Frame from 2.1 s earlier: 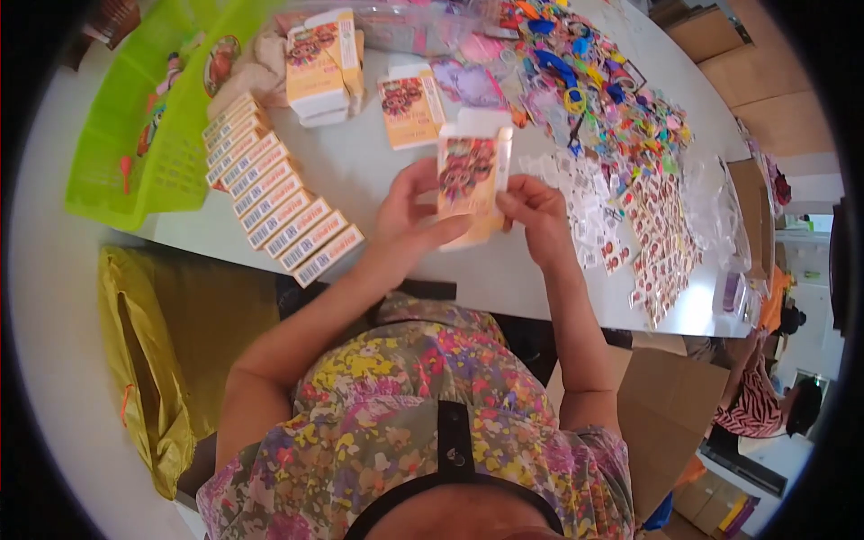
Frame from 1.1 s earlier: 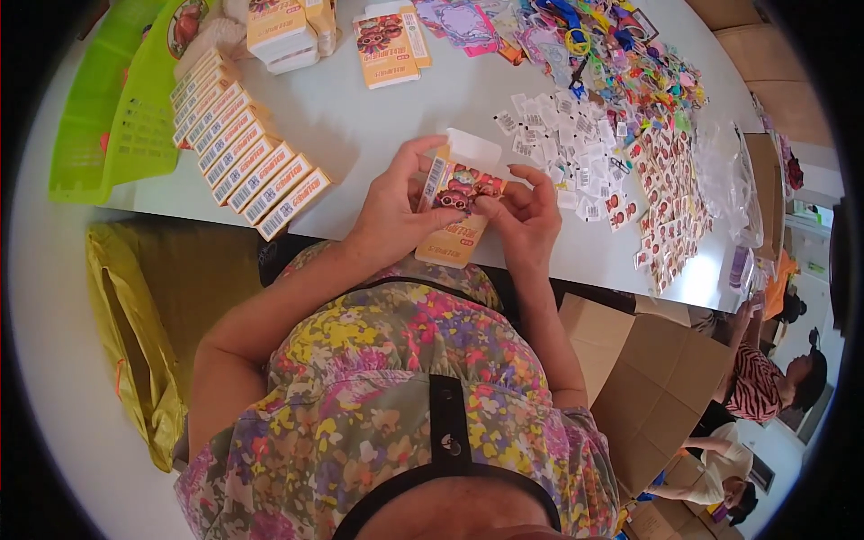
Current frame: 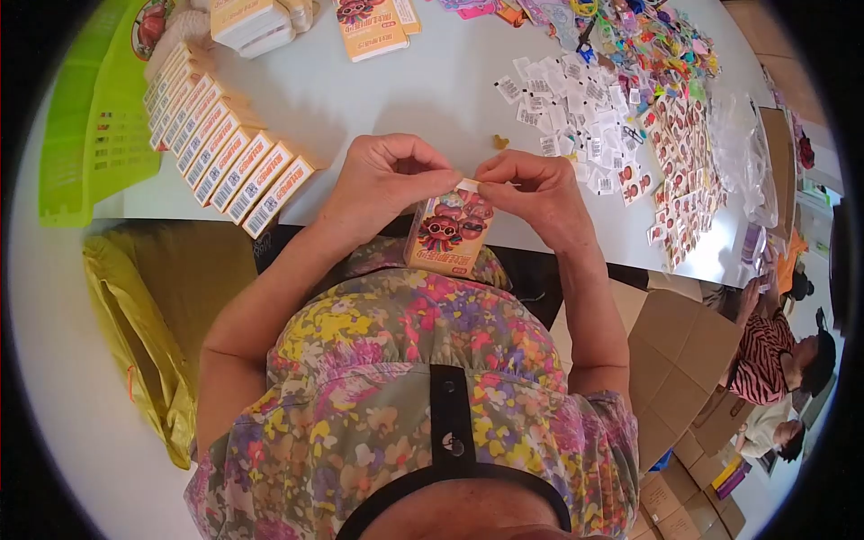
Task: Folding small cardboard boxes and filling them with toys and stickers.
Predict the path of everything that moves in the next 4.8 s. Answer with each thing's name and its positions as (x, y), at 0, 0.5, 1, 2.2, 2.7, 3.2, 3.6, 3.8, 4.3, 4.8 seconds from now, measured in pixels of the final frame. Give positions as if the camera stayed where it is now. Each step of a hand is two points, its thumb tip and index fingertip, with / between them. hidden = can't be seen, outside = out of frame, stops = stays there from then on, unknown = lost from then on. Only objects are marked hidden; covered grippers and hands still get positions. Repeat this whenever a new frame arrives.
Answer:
orange cartoon cardboard box: (451, 229) (450, 239) (453, 143) (476, 160) (470, 156) (446, 152) (455, 149) (447, 145) (460, 150) (440, 120)
small cartoon sticker: hidden hidden hidden hidden hidden hidden (657, 230) (648, 232) (501, 132) (471, 98)
small white sachet: hidden hidden hidden (512, 136) (534, 147) hidden hidden hidden hidden hidden
left hand: (451, 176)/(448, 175) (439, 199)/(445, 195) (477, 203)/(444, 83) (473, 182)/(481, 120) (475, 181)/(475, 116) (466, 184)/(454, 120) (468, 180)/(449, 107) (465, 175)/(445, 102) (479, 174)/(456, 111) (468, 146)/(420, 89)
right hand: (484, 193)/(480, 187) (483, 229)/(476, 219) (509, 181)/(516, 178) (522, 153)/(517, 131) (533, 148)/(538, 124) (523, 164)/(532, 145) (652, 227)/(661, 228) (655, 229)/(660, 226) (514, 145)/(515, 132) (463, 1)/outside

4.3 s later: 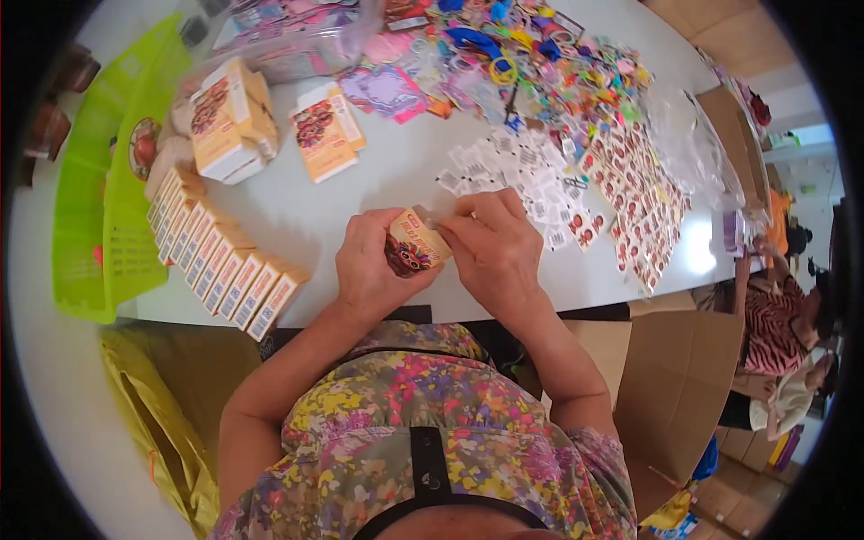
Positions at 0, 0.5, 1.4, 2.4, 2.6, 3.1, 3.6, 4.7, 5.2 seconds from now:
orange cartoon cardboard box: (414, 244) (394, 221) (398, 222) (388, 212) (390, 210) (382, 221) (391, 235) (397, 229) (409, 225)
purple cartoon card packet: (381, 90) (377, 87) (390, 91) (447, 68) (433, 153) (390, 201) (400, 227) (410, 217) (426, 202)
blue toy with yellow cord: (483, 50) (483, 50) (483, 50) (483, 50) (483, 50) (483, 50) (483, 50) (536, 82) (442, 219)
small cartoon sticker: (440, 224) (416, 196) (421, 195) (407, 184) hidden hidden hidden hidden hidden
left hand: (436, 261)/(404, 213) (422, 238)/(372, 197) (426, 237)/(380, 196) (419, 230)/(366, 190) (423, 228)/(369, 186) (416, 241)/(364, 194) (416, 258)/(373, 204) (420, 250)/(375, 195) (426, 243)/(393, 191)
right hand: (455, 232)/(451, 222) (396, 104)/(398, 81) (401, 109)/(397, 91) (468, 64)/(465, 62) (462, 157)/(472, 110) (419, 219)/(408, 201) (511, 77)/(526, 61) (567, 83)/(556, 79) (461, 168)/(456, 170)

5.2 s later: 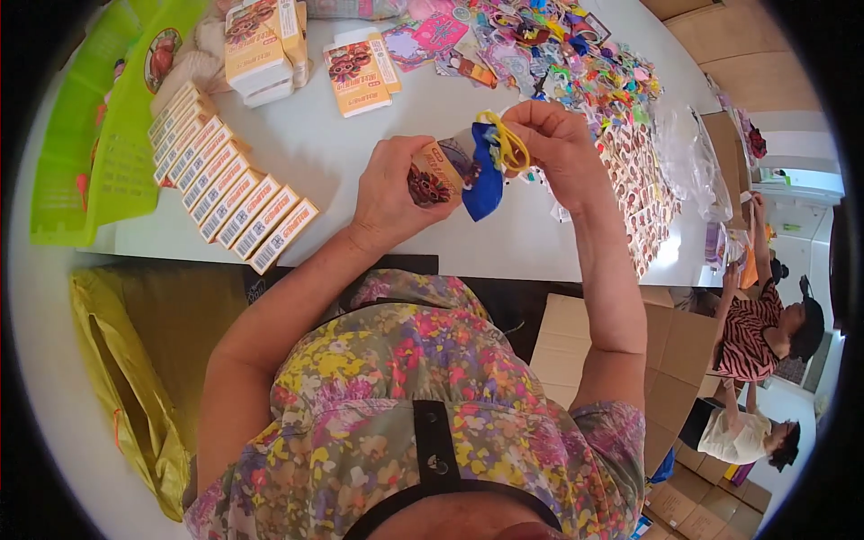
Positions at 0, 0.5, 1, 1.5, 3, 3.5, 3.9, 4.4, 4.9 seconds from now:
orange cartoon cardboard box: (435, 175) (432, 174) (433, 176) (425, 171) (442, 174) (438, 239) (432, 244) (424, 245) (428, 251)
purple cartoon card packet: (456, 155) hidden hidden hidden hidden (427, 210) (424, 225) hidden hidden
blue toy with yellow cord: (490, 165) (468, 171) (459, 164) (453, 178) (464, 168) hidden hidden hidden hidden
left hand: (446, 197)/(426, 138) (448, 193)/(426, 142) (449, 192)/(427, 141) (448, 191)/(424, 139) (448, 195)/(422, 146) (425, 248)/(410, 204) (403, 250)/(398, 230) (410, 240)/(397, 227) (412, 225)/(410, 219)
right hand: (506, 125)/(498, 126) (480, 160)/(471, 137) (465, 156)/(454, 140) (457, 149)/(444, 130) (475, 159)/(477, 135) (463, 208)/(464, 193) (445, 234)/(449, 208) (447, 228)/(443, 211) (447, 226)/(440, 218)

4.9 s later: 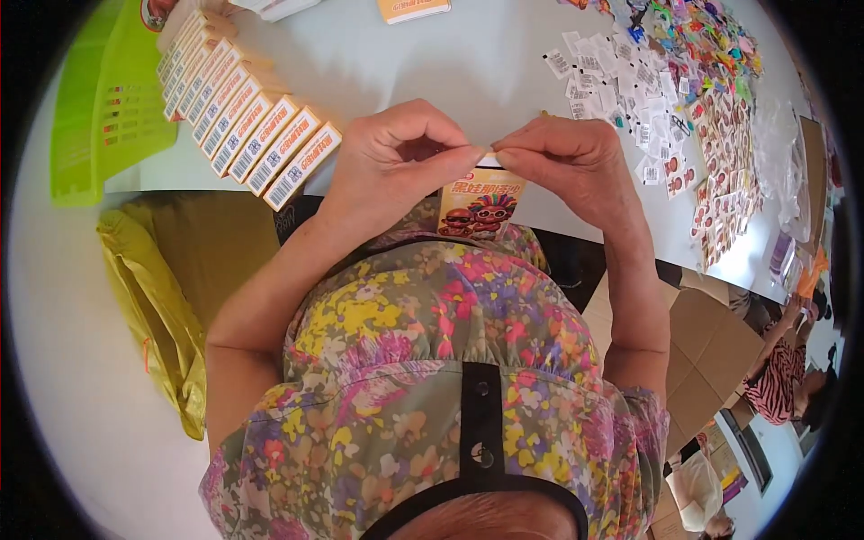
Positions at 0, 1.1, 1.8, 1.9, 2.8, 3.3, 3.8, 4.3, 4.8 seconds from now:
orange cartoon cardboard box: (479, 202) (300, 156) (316, 134) (315, 142) (329, 152) stops
orange cartoon cardboard box: (412, 5) (412, 5) (412, 5) (412, 5) outside outside (489, 133) (494, 138) (500, 155)
left hand: (467, 158)/(464, 151) (320, 166)/(270, 121) (334, 219)/(276, 180) (317, 225)/(281, 201) (405, 235)/(405, 213) (487, 166)/(489, 137) (519, 157)/(522, 94) (524, 179)/(526, 135) (491, 150)/(463, 88)
right hand: (511, 163)/(504, 152) (361, 137)/(351, 90) (360, 117)/(356, 83) (359, 119)/(356, 85) (422, 5)/outside (441, 0)/outside (528, 152)/(517, 147) (522, 145)/(521, 126) (531, 140)/(533, 121)

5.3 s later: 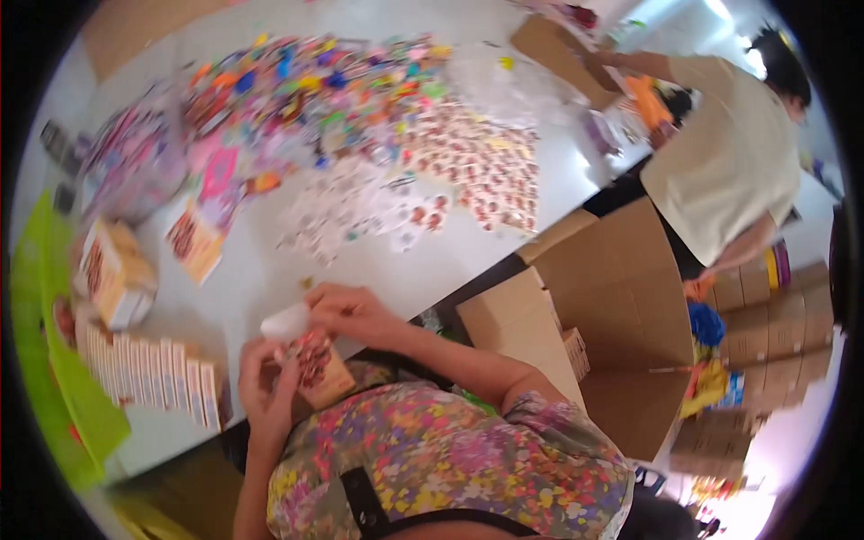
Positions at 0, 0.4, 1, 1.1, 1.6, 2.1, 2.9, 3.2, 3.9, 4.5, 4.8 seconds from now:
orange cartoon cardboard box: (316, 362) (316, 370) (319, 375) (320, 377) (333, 301) (280, 299) (283, 309) (282, 309) (284, 307) (289, 297) (280, 305)
small white sachet: hidden hidden hidden hidden hidden hidden (389, 131) (372, 133) (372, 119) (296, 257) (276, 269)
left hand: (291, 363)/(278, 345) (277, 351)/(273, 347) (293, 351)/(291, 354) (293, 356)/(292, 359) (308, 351)/(283, 307) (310, 320)/(250, 267) (316, 336)/(266, 278) (316, 337)/(267, 279) (315, 332)/(265, 278) (320, 305)/(276, 271) (309, 304)/(264, 277)
right hand: (315, 318)/(312, 323) (309, 340)/(301, 332) (324, 343)/(320, 343) (327, 347)/(323, 347) (356, 282)/(350, 278) (376, 169)/(379, 161) (389, 131)/(392, 128) (377, 140)/(378, 128) (373, 128)/(371, 116) (296, 269)/(290, 256) (298, 270)/(277, 257)

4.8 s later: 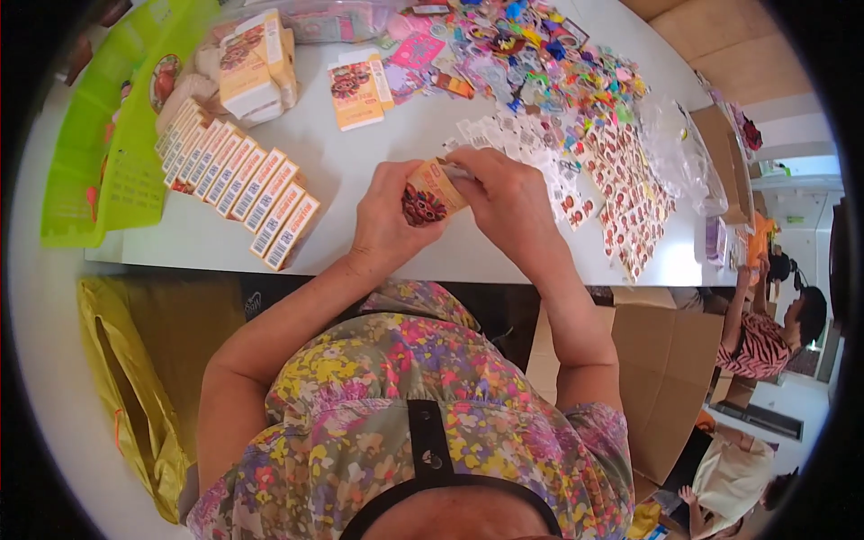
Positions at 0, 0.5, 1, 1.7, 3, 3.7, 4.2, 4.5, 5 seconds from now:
orange cartoon cardboard box: (431, 194) (415, 187) (416, 186) (413, 182) (413, 198) stops
flat orange cardboard box: (359, 90) (359, 90) (388, 54) (466, 74) (352, 116) stops
pink and purple card packet: (416, 51) (416, 51) (416, 51) hidden (425, 50) (458, 165) (443, 159) (448, 164) (432, 173)
left hand: (440, 213)/(420, 162) (438, 210)/(401, 161) (437, 209)/(403, 160) (433, 204)/(399, 154) (435, 222)/(410, 169) (436, 207)/(403, 158) stops
right hand: (466, 176)/(458, 152) (382, 119)/(376, 83) (399, 77)/(388, 56) (520, 76)/(505, 69) (413, 69)/(427, 59) (493, 159)/(492, 146) (466, 165)/(464, 147) (463, 161)/(474, 152) (446, 42)/(441, 46)

